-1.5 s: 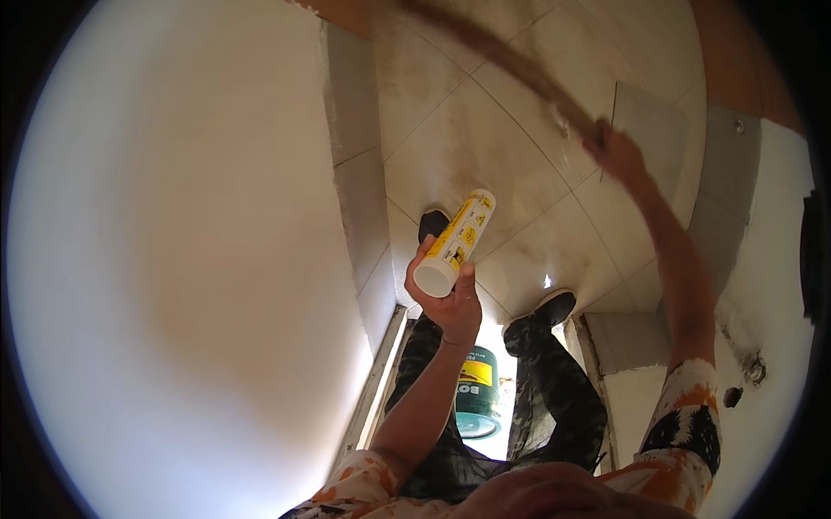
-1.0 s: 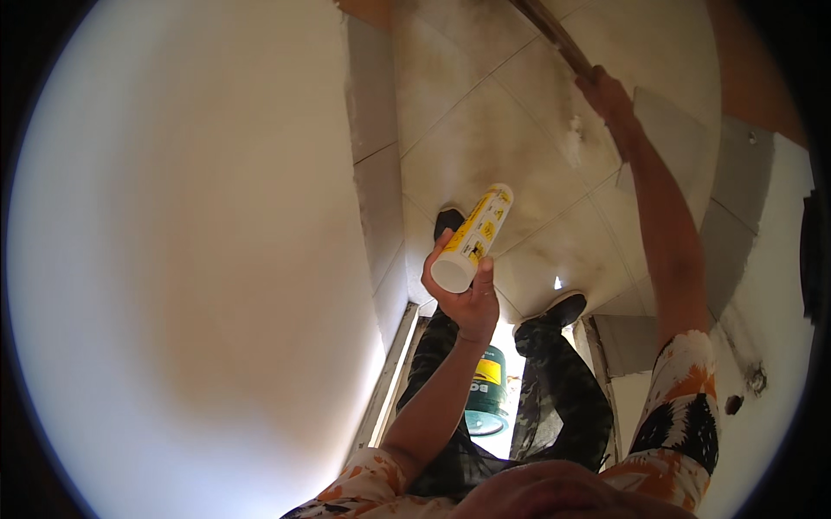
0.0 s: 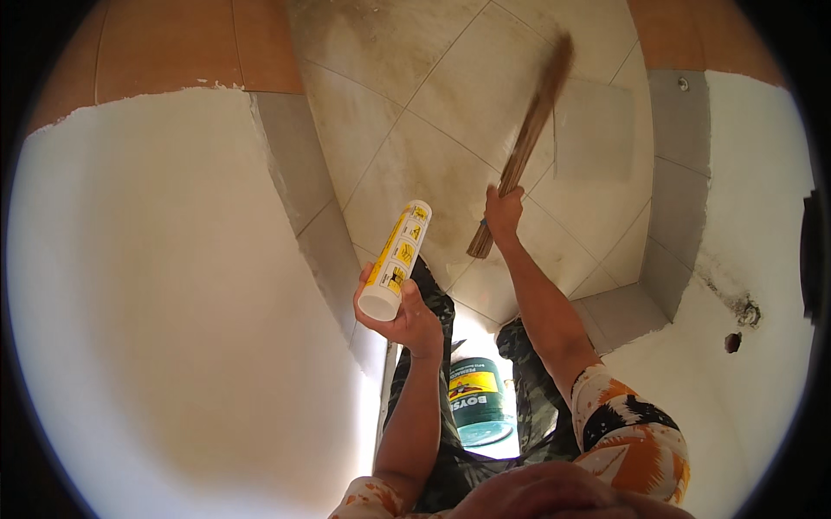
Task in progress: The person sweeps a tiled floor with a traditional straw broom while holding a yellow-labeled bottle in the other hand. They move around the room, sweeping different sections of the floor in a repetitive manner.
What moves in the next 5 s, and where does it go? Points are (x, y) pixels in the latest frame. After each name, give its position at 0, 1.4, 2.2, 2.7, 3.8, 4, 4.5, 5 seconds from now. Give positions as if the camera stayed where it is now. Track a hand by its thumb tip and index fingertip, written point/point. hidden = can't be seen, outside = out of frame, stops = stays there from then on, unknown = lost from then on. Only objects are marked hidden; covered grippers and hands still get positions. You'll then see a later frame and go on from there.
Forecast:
brown straw broom: (522, 149) (613, 55) (564, 42) (528, 30) (452, 74) (442, 89) (431, 11) (461, 17)
white tube-shaped bottle with yellow label: (396, 259) (528, 81) (513, 72) (494, 70) (484, 87) (474, 83) (445, 80) (439, 67)
left hand: (405, 282)/(364, 282) (557, 100)/(470, 99) (527, 83)/(470, 80) (518, 82)/(455, 85) (526, 90)/(459, 105) (513, 88)/(445, 106) (489, 82)/(419, 101) (478, 64)/(411, 92)
right hand: (490, 184)/(504, 191) (600, 91)/(610, 91) (565, 87)/(576, 82) (532, 75)/(546, 70) (538, 81)/(530, 59) (505, 74)/(499, 57) (506, 12)/(515, 5) (525, 6)/outside

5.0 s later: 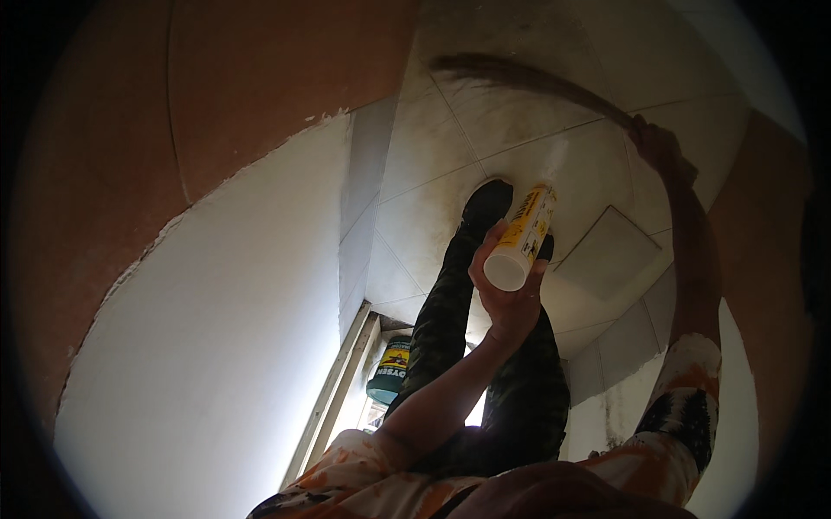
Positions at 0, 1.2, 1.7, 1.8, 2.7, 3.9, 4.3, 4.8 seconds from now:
brown straw broom: (571, 92) (592, 91) (496, 173) (518, 124) (587, 42) (573, 138) (535, 51) (590, 53)
white tube-shaped bottle with yellow label: (522, 236) (538, 251) (536, 251) (534, 253) (537, 245) (507, 224) (441, 208) (486, 207)
left hand: (546, 260)/(491, 239) (560, 275)/(511, 252) (563, 277)/(513, 254) (561, 276)/(509, 256) (562, 274)/(508, 249) (527, 250)/(468, 234) (452, 234)/(398, 231) (493, 234)/(443, 217)
right hand: (630, 129)/(638, 122) (656, 160)/(657, 157) (549, 188)/(551, 173) (571, 156)/(577, 147) (632, 83)/(642, 83) (531, 190)/(547, 195) (516, 97)/(533, 102) (573, 83)/(590, 84)

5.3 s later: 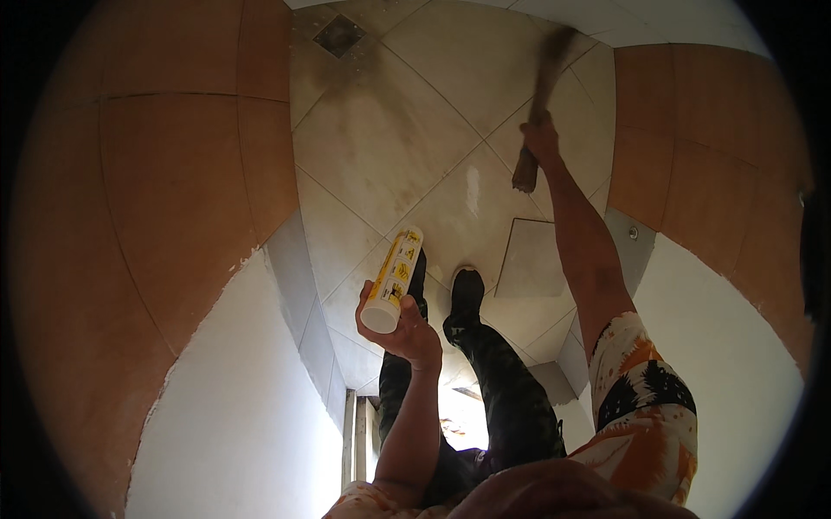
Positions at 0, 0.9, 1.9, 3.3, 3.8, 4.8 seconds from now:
brown straw broom: (539, 106) (579, 223) (564, 304) outside outside (532, 142)
white tube-shaped bottle with yellow label: (393, 279) (492, 29) (544, 215) (325, 312) (334, 327) (376, 287)
left hand: (406, 298)/(362, 299) outside (572, 165)/(544, 156) (331, 331)/(278, 313) (341, 348)/(291, 328) (389, 311)/(348, 303)
right hand: (520, 124)/(537, 108) (564, 274)/(578, 250) (543, 359)/(557, 337) outside outside (509, 194)/(535, 167)

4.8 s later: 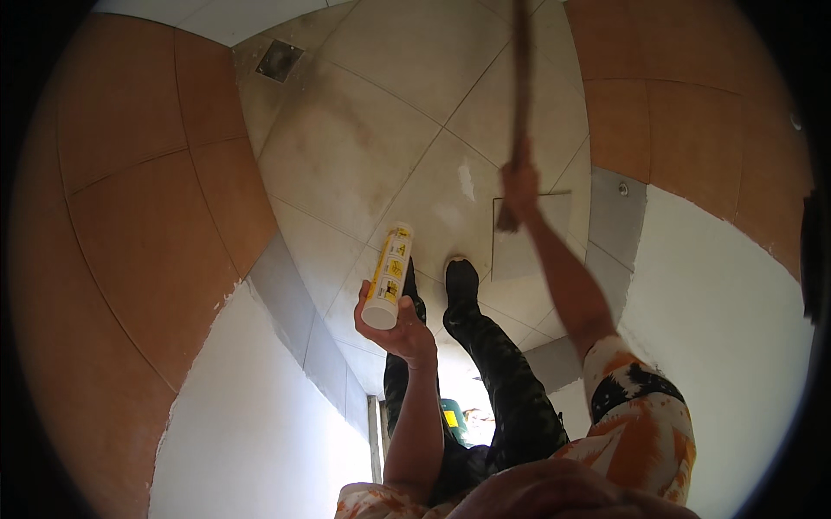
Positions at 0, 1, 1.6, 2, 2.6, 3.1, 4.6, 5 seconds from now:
brown straw broom: (522, 110) (484, 108) (547, 190) (421, 179) (379, 213) (470, 262) (448, 351) (460, 310)
white tube-shaped bottle with yellow label: (388, 275) (417, 271) (398, 288) (385, 297) (366, 320) (378, 318) (370, 464) (365, 456)
left hand: (407, 298)/(361, 299) (445, 291)/(394, 292) (419, 310)/(375, 310) (404, 316)/(361, 323) (384, 340)/(346, 347) (396, 336)/(354, 342) (384, 497)/(337, 497) (379, 485)/(336, 481)
right hand: (508, 165)/(529, 135) (480, 151)/(487, 117) (512, 230)/(536, 204) (429, 254)/(444, 218) (397, 279)/(410, 245) (437, 299)/(466, 283) (410, 390)/(438, 366) (436, 352)/(460, 322)

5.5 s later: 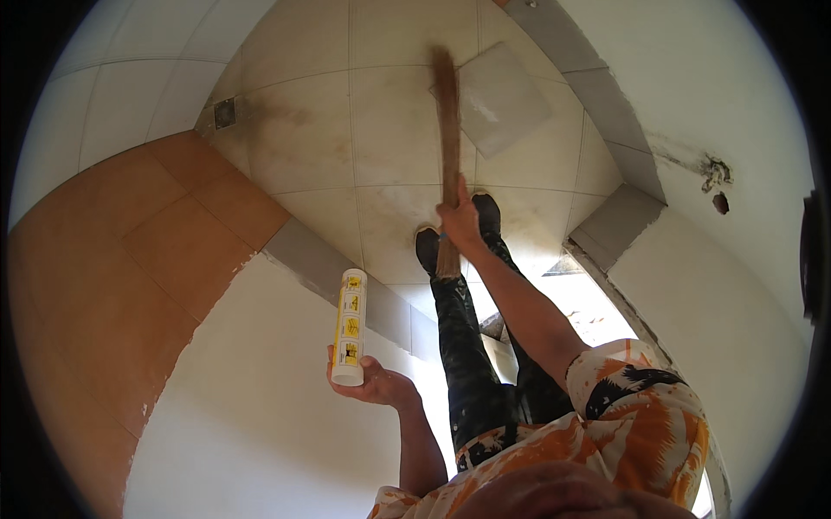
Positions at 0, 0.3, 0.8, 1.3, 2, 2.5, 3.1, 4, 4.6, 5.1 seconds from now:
brown straw broom: (451, 161) (479, 89) (443, 48) (459, 51) outside outside outside outside outside (479, 29)
white tube-shaped bottle with yellow label: (349, 327) (349, 326) (350, 326) (366, 259) outside outside outside outside outside hidden
left hand: (364, 360)/(332, 363) (360, 355)/(326, 362) (365, 356)/(329, 363) (393, 277)/(338, 271) unknown
right hand: (440, 199)/(460, 172) (465, 116)/(480, 89) (443, 84)/(454, 56) (465, 103)/(465, 58) outside outside outside outside outside (475, 54)/(488, 45)

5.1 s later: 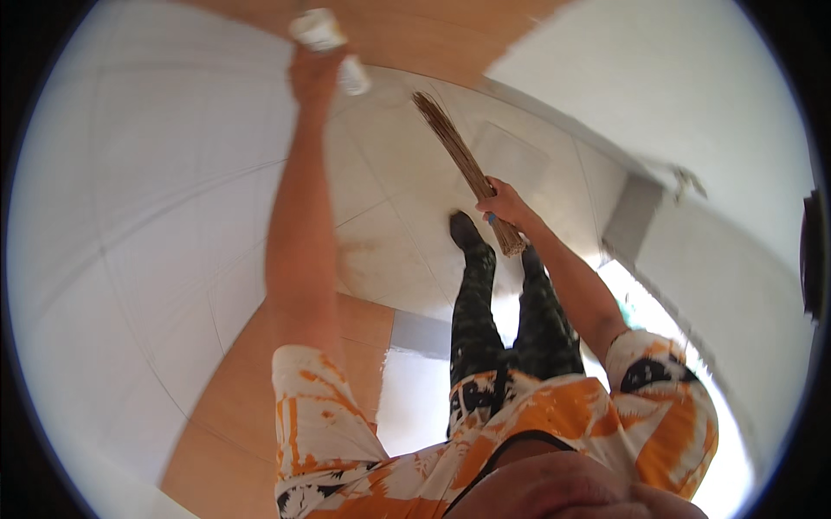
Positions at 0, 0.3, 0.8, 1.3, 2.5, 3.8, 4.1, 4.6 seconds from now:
brown straw broom: (470, 171) (566, 220) (517, 203) (610, 227) (571, 244) (553, 204) (444, 178) (452, 162)
white tube-shaped bottle with yellow label: (332, 51) (319, 54) (303, 53) (293, 52) (269, 54) (290, 46) (293, 44) (297, 38)
left hand: (352, 46)/(325, 40) (334, 46)/(310, 42) (315, 43)/(288, 43) (301, 43)/(277, 42) (274, 43)/(252, 48) (301, 38)/(276, 38) (307, 36)/(281, 34) (316, 32)/(289, 31)
right hand: (477, 205)/(481, 175) (561, 260)/(573, 237) (533, 250)/(540, 219) (591, 238)/(597, 235) (557, 251)/(563, 245) (528, 213)/(542, 206) (452, 215)/(456, 189) (447, 194)/(460, 173)

